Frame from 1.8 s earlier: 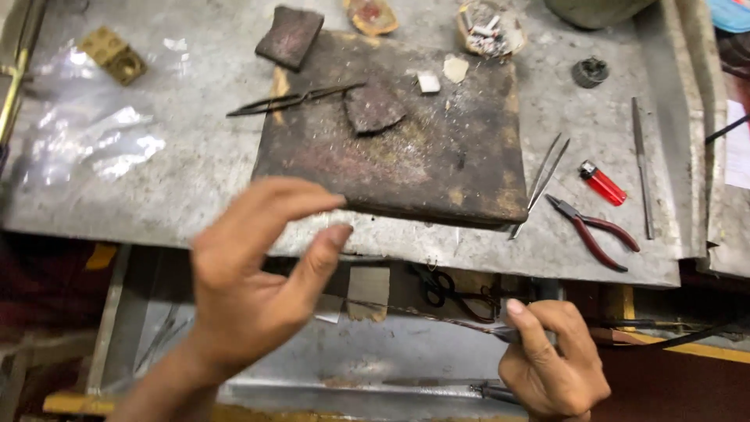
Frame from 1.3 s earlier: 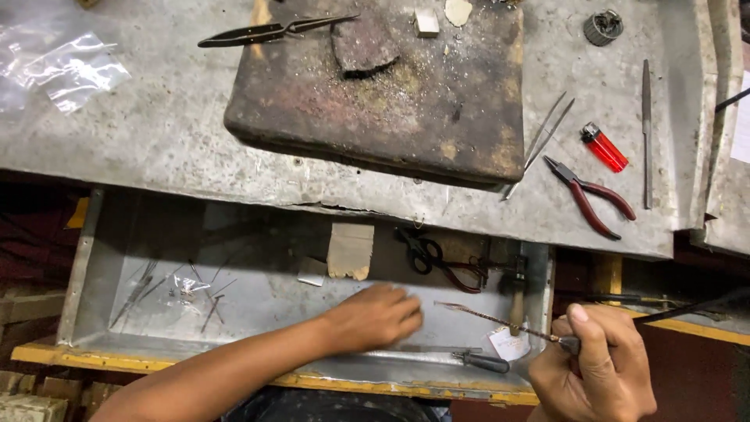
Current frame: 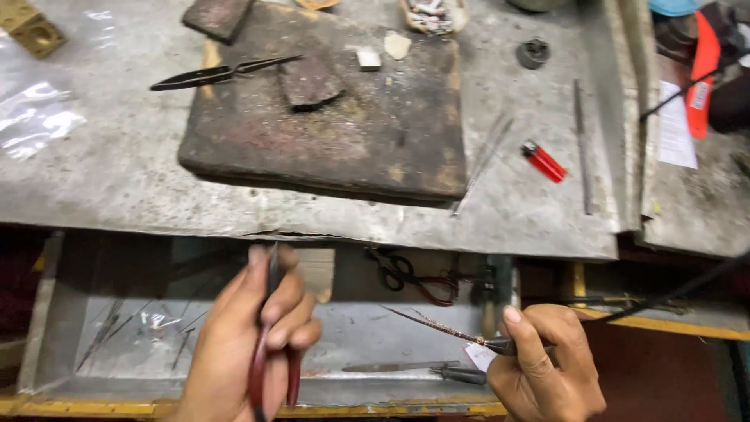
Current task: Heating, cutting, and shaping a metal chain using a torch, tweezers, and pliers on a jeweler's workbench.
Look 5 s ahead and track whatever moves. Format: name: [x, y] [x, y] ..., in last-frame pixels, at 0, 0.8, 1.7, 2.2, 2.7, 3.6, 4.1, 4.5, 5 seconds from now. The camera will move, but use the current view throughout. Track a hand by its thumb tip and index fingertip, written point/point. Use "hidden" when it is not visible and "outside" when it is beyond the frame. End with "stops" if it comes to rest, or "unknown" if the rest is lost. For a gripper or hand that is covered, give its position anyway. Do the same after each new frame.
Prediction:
red-handled flat-nose pliers: [274, 328] [273, 341] [267, 359] [268, 358] [263, 376] [257, 380] [244, 376] [240, 377] [239, 381]
dark-jawed pliers with red grips: [521, 352] [404, 331] [367, 342] [365, 343] [369, 353] [374, 374] [374, 378] [377, 381] [379, 384]
thin metal chain: [439, 326] [313, 324] [293, 351] [287, 337] [283, 369] [289, 375] [283, 376] [286, 373] [287, 381]
left hand: [263, 255]/[294, 261] [240, 357]/[291, 318] [249, 366]/[293, 340] [248, 370]/[298, 344] [257, 386]/[298, 364] [253, 392]/[298, 382] [255, 390]/[293, 382] [252, 395]/[295, 383] [261, 394]/[297, 383]
right hand: [534, 330]/[514, 311] [403, 312]/[385, 297] [365, 325]/[344, 313] [362, 330]/[342, 315] [364, 344]/[350, 329] [375, 348]/[359, 348] [373, 362]/[356, 353] [371, 368]/[360, 356] [375, 378]/[362, 358]

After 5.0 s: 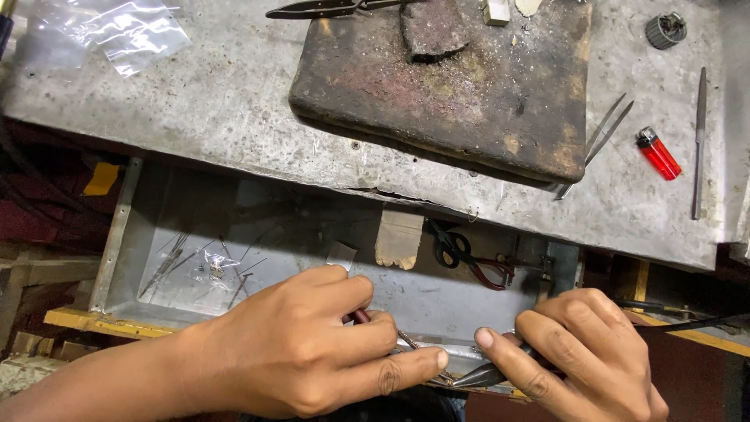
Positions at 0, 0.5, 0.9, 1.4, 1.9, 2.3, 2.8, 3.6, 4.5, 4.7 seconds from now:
red-handled flat-nose pliers: [379, 342] [381, 340] [390, 328] [189, 99] [175, 102] stops
dark-jawed pliers with red grips: [510, 367] [510, 366] [513, 350] [518, 317] [486, 313] [486, 309] [501, 316] [500, 312] [457, 332] [456, 333]
thin metal chain: [417, 348] [419, 341] [438, 352] [447, 293] [423, 299] [415, 294] [443, 303] [441, 300] [429, 281] [428, 280]
left hand: [408, 360]/[446, 355] [412, 361]/[441, 358] [419, 347]/[448, 337] [200, 97]/[201, 60] [434, 322]/[426, 277] [434, 299]/[431, 293] [434, 304]/[430, 302] [433, 305]/[434, 305] [420, 293]/[423, 294] [420, 292]/[421, 296]
right hand: [505, 360]/[487, 337] [502, 342]/[488, 333] [507, 338]/[489, 316] [492, 292]/[480, 274] [455, 295]/[449, 271] [457, 291]/[450, 262] [452, 303]/[456, 298] [455, 296]/[455, 294] [423, 318]/[422, 288] [423, 317]/[421, 286]

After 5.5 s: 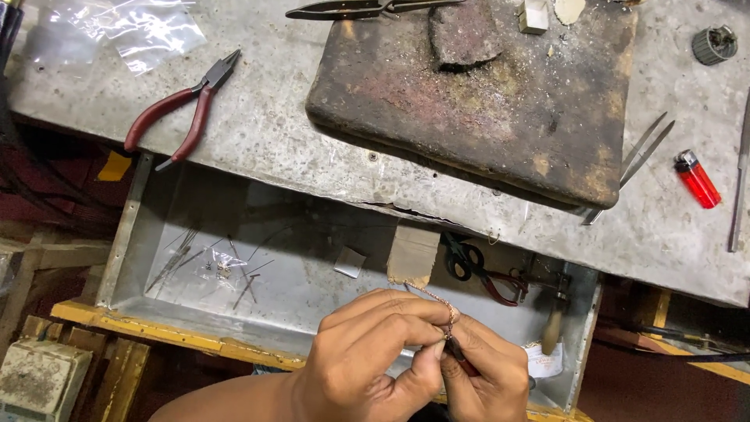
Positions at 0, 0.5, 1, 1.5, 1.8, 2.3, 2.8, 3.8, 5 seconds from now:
dark-jawed pliers with red grips: [471, 363] [471, 365] [472, 365] [472, 363] [471, 362] [472, 363] [473, 344] [517, 359] [517, 336]
thin metal chain: [448, 311] [450, 317] [454, 325] [452, 316] [452, 315] [454, 316] [442, 316] [455, 344] [454, 328]
left hand: [436, 341]/[434, 339] [435, 336]/[432, 341] [437, 335]/[435, 340] [438, 333]/[436, 336] [439, 333]/[437, 332] [441, 334]/[437, 336] [431, 325]/[432, 319] [445, 343]/[451, 350] [459, 334]/[471, 341]
right hand: [435, 345]/[429, 312] [437, 344]/[431, 316] [435, 339]/[427, 326] [434, 334]/[428, 317] [434, 329]/[428, 312] [435, 335]/[433, 317] [455, 326]/[450, 301] [465, 348]/[463, 335] [468, 341]/[468, 332]

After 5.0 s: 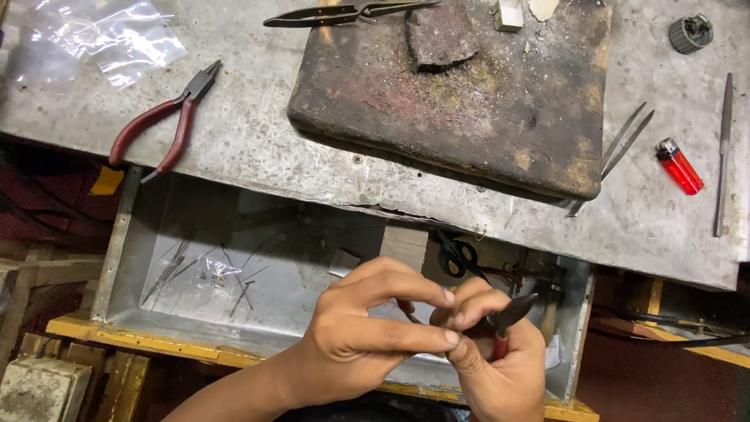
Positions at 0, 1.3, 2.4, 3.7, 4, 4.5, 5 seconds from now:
dark-jawed pliers with red grips: [502, 332] [507, 362] [497, 358] [498, 348] [493, 339] [491, 341] [488, 343]
thin metal chain: [439, 327] [441, 340] [441, 335] [422, 323] [419, 324] [422, 327] [427, 346]
left hand: [443, 333]/[454, 339] [435, 344]/[437, 340] [434, 333]/[438, 337] [422, 332]/[430, 328] [418, 340]/[427, 337] [420, 337]/[426, 341] [414, 334]/[424, 345]
right hand: [454, 339]/[455, 330] [451, 342]/[460, 342] [447, 339]/[449, 332] [479, 319]/[477, 296] [504, 309]/[478, 300] [500, 313]/[474, 305] [488, 315]/[466, 308]

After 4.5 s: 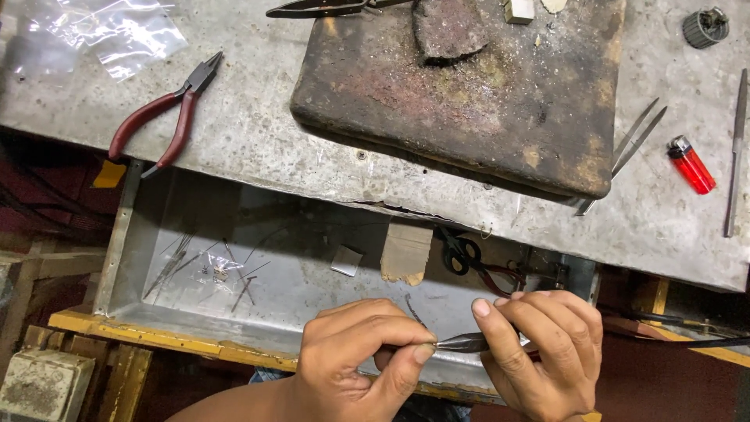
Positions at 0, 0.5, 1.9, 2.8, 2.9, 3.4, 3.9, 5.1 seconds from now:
dark-jawed pliers with red grips: [496, 343] [493, 346] [492, 337] [491, 331] [491, 329] [481, 359] outside outside
thin metal chain: [425, 328] [430, 348] [432, 340] [433, 335] [432, 330] [431, 352] outside outside
left hand: [424, 341]/[430, 343] [418, 337]/[428, 348] [420, 332]/[428, 338] [421, 322]/[427, 331] [421, 322]/[428, 327] [418, 355]/[427, 347] outside outside
right hand: [506, 315]/[479, 306] [493, 316]/[471, 310] [502, 317]/[475, 299] [508, 310]/[470, 295] [507, 305]/[471, 290] [431, 368]/[437, 340] outside/[446, 407] outside

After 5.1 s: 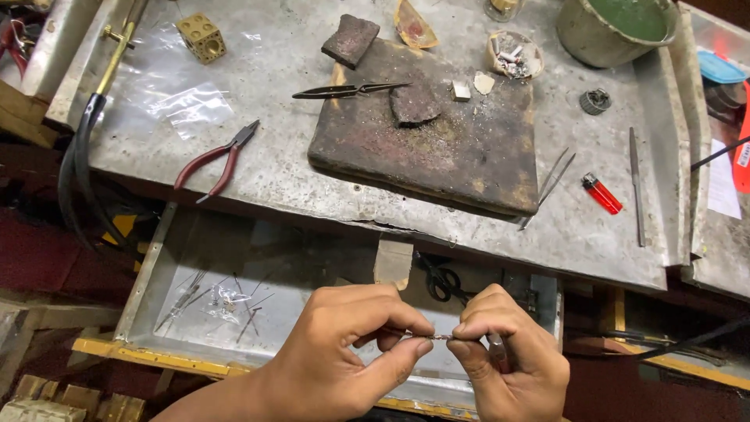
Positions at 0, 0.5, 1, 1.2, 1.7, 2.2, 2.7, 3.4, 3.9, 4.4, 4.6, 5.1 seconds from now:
dark-jawed pliers with red grips: [498, 351] [505, 305] [499, 293] [498, 296] [492, 298] [488, 298] [449, 319] [454, 327] stops
thin metal chain: [441, 338] [453, 292] [451, 283] [449, 284] [445, 287] [442, 288] [419, 282] [435, 280] [439, 281] stops
left hand: [429, 342]/[426, 339] [444, 292]/[437, 290] [440, 285]/[435, 278] [439, 283]/[435, 282] [434, 283]/[430, 286] [432, 285]/[428, 287] [413, 270]/[415, 275] [426, 284]/[429, 290] [431, 288]/[435, 292] [432, 291]/[437, 299] stops
right hand: [453, 343]/[459, 336] [463, 294]/[469, 294] [460, 284]/[465, 289] [459, 285]/[464, 290] [457, 288]/[460, 293] [448, 287]/[453, 290] [428, 317]/[415, 304] [426, 306]/[419, 312] [430, 313]/[425, 303] [433, 311]/[425, 301] stops

